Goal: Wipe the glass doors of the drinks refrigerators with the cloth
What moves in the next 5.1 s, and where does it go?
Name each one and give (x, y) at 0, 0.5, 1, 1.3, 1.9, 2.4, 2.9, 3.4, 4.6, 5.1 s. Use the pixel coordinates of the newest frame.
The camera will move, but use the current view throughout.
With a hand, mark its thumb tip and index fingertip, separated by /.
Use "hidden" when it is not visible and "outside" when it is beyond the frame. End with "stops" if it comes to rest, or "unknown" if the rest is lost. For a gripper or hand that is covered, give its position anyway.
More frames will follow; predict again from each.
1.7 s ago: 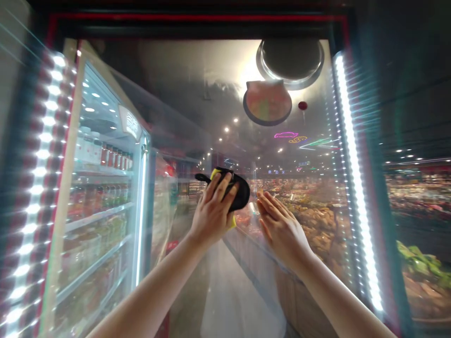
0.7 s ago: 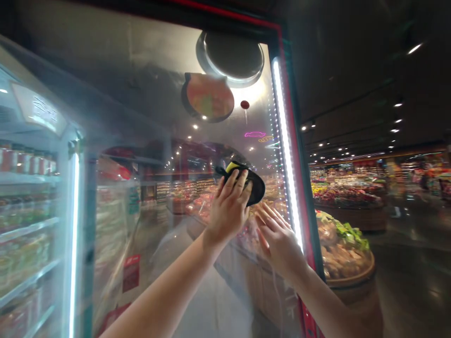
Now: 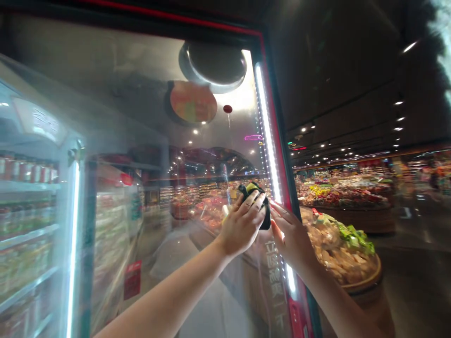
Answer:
black and yellow cloth: (254, 204) (260, 185) (242, 174) (201, 155) (160, 169) (119, 163) (65, 167) (72, 184) outside outside
left hand: (262, 218)/(269, 204) (265, 195)/(272, 182) (249, 184)/(254, 167) (213, 171)/(213, 151) (175, 185)/(176, 162) (133, 180)/(135, 155) (82, 186)/(87, 159) (78, 202)/(81, 174) outside outside
right hand: (274, 222)/(265, 209) (284, 201)/(276, 184) (261, 191)/(253, 173) (248, 192)/(241, 174) (221, 211)/(211, 192) (182, 223)/(175, 206) (139, 224)/(140, 205) (113, 235)/(114, 215) (56, 255)/(42, 237) (71, 250)/(53, 232)

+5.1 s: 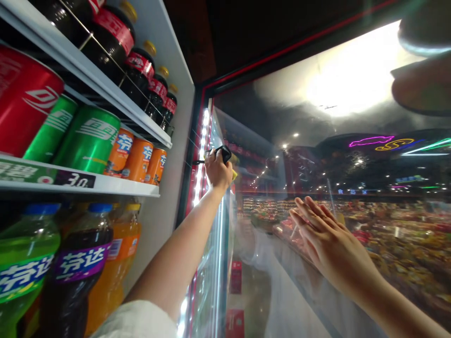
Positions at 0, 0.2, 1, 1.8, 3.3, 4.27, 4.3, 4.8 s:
black and yellow cloth: (221, 158) (234, 168) (256, 142) (380, 147) outside outside (448, 120) (399, 139)
left hand: (227, 161)/(225, 148) (238, 177)/(239, 160) (266, 149)/(266, 133) (382, 168)/(390, 143) outside outside outside (410, 155)/(413, 132)
right hand: (306, 232)/(287, 213) (307, 231)/(288, 212) (335, 231)/(313, 206) outside/(430, 208) outside outside outside outside/(432, 157)

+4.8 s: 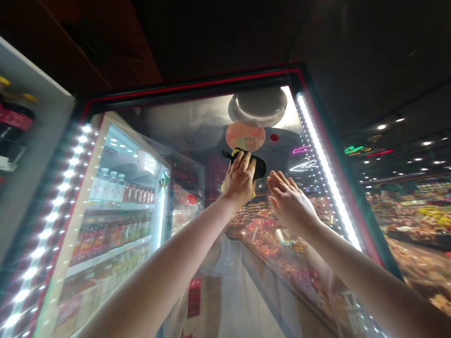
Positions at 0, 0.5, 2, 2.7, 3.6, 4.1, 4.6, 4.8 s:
black and yellow cloth: (247, 166) (220, 166) (136, 189) (115, 200) (82, 188) (80, 191) (109, 185) (126, 175)
left hand: (254, 179)/(256, 161) (230, 179)/(229, 159) (145, 199)/(146, 180) (122, 208)/(123, 189) (94, 200)/(101, 182) (90, 202)/(92, 185) (119, 188)/(119, 173) (136, 186)/(140, 169)
right hand: (273, 195)/(265, 181) (236, 185)/(229, 157) (167, 197)/(165, 181) (133, 202)/(132, 189) (129, 207)/(130, 193) (130, 208)/(128, 191) (130, 209)/(133, 202) (148, 209)/(148, 203)

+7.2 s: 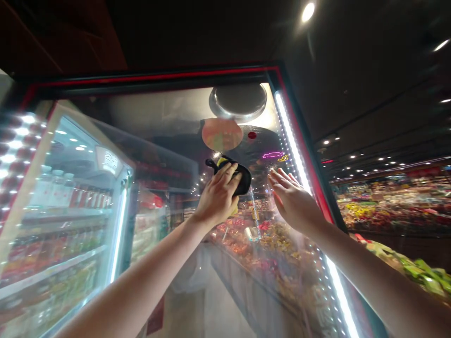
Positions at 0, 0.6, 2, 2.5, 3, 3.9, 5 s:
black and yellow cloth: (233, 177) (270, 175) (268, 164) (293, 183) (300, 170) (289, 154) (312, 193)
left hand: (235, 188)/(244, 169) (272, 182)/(279, 166) (274, 179)/(278, 164) (299, 195)/(306, 175) (307, 183)/(310, 163) (291, 169)/(288, 146) (327, 214)/(319, 200)
right hand: (274, 191)/(263, 179) (294, 198)/(281, 192) (315, 217)/(298, 217) (327, 229)/(313, 228) (361, 224)/(354, 216) (318, 168)/(307, 157) (329, 219)/(325, 208)

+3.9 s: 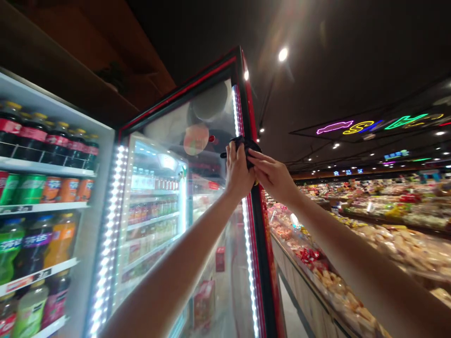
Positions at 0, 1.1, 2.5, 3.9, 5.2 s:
black and yellow cloth: (244, 153) (258, 193) (235, 231) hidden hidden
red-framed glass door of the Coca-Cola fridge: (185, 216) (185, 216) (185, 216) (185, 216) outside
left hand: (248, 167)/(243, 144) (270, 215)/(272, 200) (239, 271)/(256, 232) unknown
right hand: (254, 170)/(240, 160) (273, 220)/(265, 210) (252, 276)/(245, 258) unknown

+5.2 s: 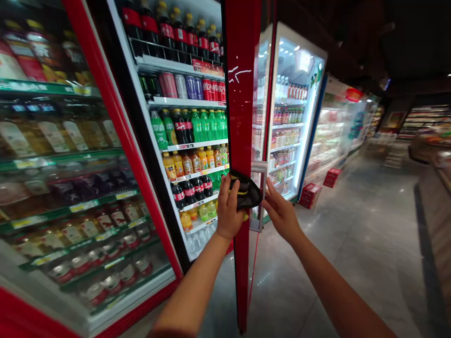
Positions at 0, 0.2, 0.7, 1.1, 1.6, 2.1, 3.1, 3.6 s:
black and yellow cloth: (245, 192) (229, 229) (181, 192) (161, 147) (151, 132) (158, 128) (155, 90) (147, 81)
red-framed glass door of the Coca-Cola fridge: (250, 169) (243, 161) (222, 149) (212, 139) (207, 138) (203, 113) stops
left hand: (236, 205)/(237, 185) (225, 241)/(219, 220) (180, 204)/(170, 185) (158, 160)/(154, 140) (146, 141)/(150, 123) (155, 133)/(161, 118) (157, 96)/(152, 79) unknown
right hand: (261, 202)/(265, 179) (241, 201)/(246, 179) (196, 192)/(195, 183) (172, 185)/(172, 179) (160, 176)/(159, 172) (175, 141)/(173, 143) (172, 106)/(163, 101) (146, 95)/(136, 79)

